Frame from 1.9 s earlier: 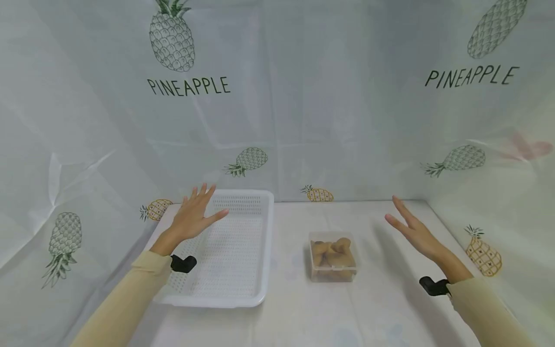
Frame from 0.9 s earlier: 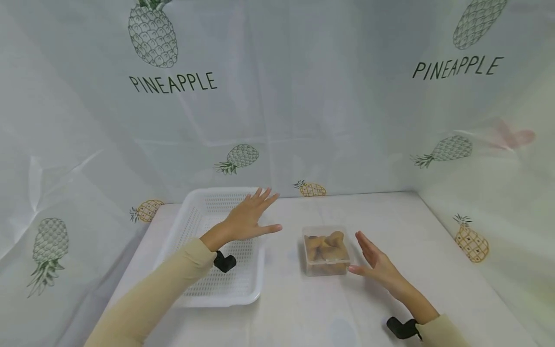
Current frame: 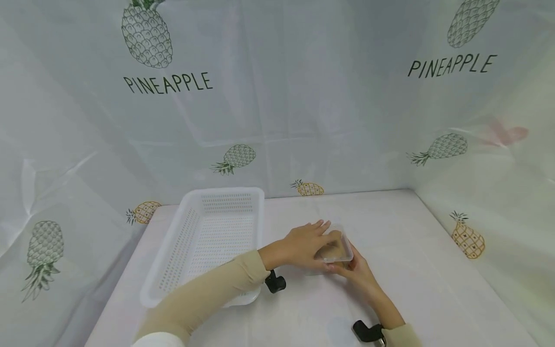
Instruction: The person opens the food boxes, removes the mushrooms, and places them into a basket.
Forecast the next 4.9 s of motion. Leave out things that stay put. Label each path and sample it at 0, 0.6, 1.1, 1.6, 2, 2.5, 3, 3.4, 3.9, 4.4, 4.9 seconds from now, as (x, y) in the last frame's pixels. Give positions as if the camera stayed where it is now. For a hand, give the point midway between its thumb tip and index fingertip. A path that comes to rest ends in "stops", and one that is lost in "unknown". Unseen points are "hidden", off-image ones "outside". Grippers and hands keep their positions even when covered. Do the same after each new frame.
clear plastic hinged box lid: (329, 244) (327, 242) (326, 243) (327, 243) (326, 243) (326, 242) (327, 240) (325, 231) (322, 214) (320, 207) (318, 209)
left hand: (340, 254) (344, 259) (344, 259) (346, 260) (347, 258) (347, 257) (346, 256) (342, 241) (333, 211) (315, 191) (301, 194)

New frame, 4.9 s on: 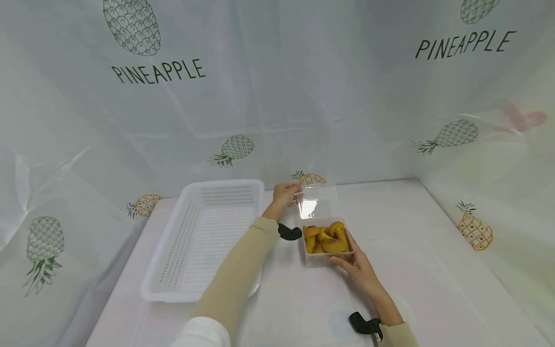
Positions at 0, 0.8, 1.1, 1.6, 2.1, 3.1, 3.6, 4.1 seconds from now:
left hand: (302, 186) (298, 190) (299, 182) (317, 192) (324, 221) (319, 237) (319, 238) (322, 231)

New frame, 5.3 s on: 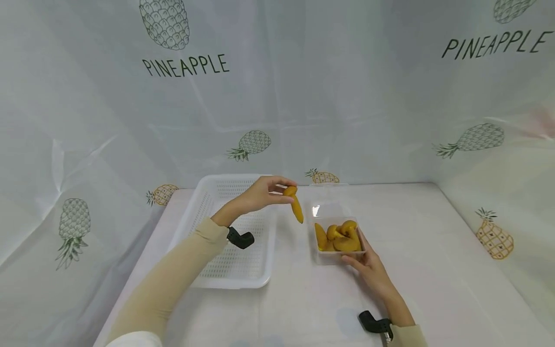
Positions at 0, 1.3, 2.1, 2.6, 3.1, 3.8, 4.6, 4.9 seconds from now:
yellow mushroom: (295, 203) (244, 220) (250, 226) stops
left hand: (296, 195) (243, 212) (261, 196) (309, 208) (351, 236) (355, 250) stops

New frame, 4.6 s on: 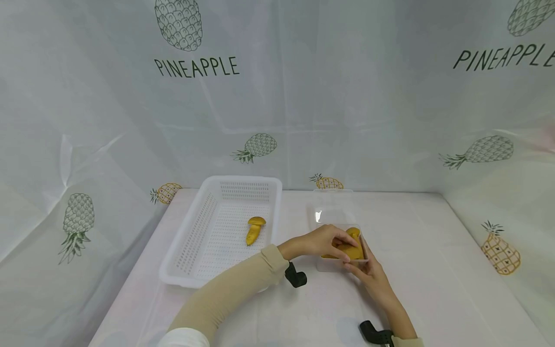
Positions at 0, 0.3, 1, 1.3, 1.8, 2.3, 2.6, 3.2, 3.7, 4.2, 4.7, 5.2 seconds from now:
yellow mushroom: (349, 252) (350, 251) (350, 248) (351, 244) (340, 226) (295, 207) (271, 207) (244, 220) (238, 235) (230, 241) (225, 265) (225, 265)
left hand: (358, 258) (359, 257) (358, 252) (357, 241) (340, 216) (292, 196) (267, 196) (242, 212) (235, 225) (230, 226) (236, 217) (270, 202)

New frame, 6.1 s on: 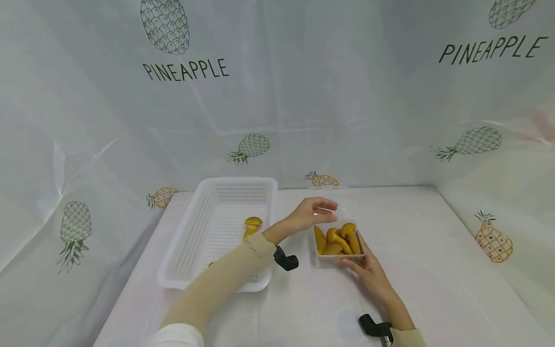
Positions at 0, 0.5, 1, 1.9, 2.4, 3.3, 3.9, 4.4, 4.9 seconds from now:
yellow mushroom: (351, 236) (351, 236) (351, 236) (352, 238) (353, 238) (347, 224) (322, 208) (283, 202) (254, 213)
left hand: (339, 214) (354, 222) (360, 226) (357, 231) (360, 232) (350, 214) (322, 197) (282, 192) (251, 204)

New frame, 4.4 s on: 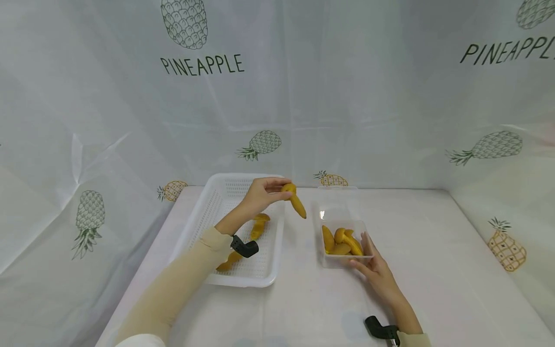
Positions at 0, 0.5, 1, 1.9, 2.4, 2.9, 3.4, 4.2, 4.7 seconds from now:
yellow mushroom: (295, 200) (265, 210) (251, 224) (261, 261) (261, 261) (261, 261) (261, 261) hidden hidden
left hand: (293, 190) (261, 201) (248, 215) (257, 214) (283, 206) (309, 208) (336, 220) (351, 234) (350, 238)

